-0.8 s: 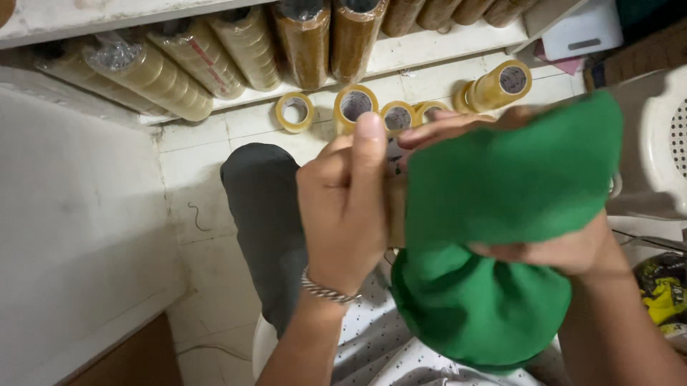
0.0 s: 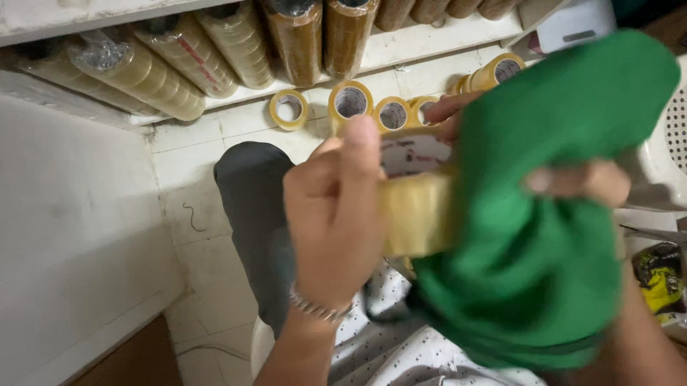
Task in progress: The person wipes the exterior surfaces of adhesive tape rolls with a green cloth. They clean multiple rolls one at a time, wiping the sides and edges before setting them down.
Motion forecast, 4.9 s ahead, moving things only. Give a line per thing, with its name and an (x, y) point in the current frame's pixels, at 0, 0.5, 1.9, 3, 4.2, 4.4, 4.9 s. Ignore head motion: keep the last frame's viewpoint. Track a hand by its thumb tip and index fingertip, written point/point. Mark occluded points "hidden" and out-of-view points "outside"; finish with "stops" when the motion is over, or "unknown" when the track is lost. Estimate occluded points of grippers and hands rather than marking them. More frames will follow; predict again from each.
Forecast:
green cloth: (542, 209) (478, 243) (576, 238) (449, 172) (518, 78) stops
clear yellowish tape roll: (413, 195) (385, 182) (432, 200) (471, 97) outside outside outside
left hand: (359, 132)/(372, 207) (359, 136)/(343, 213) (369, 117)/(394, 202) (458, 122)/(448, 108) outside outside outside
right hand: (544, 192)/(481, 141) (479, 255)/(483, 171) (607, 175)/(654, 148) (473, 159)/(475, 162) outside outside outside

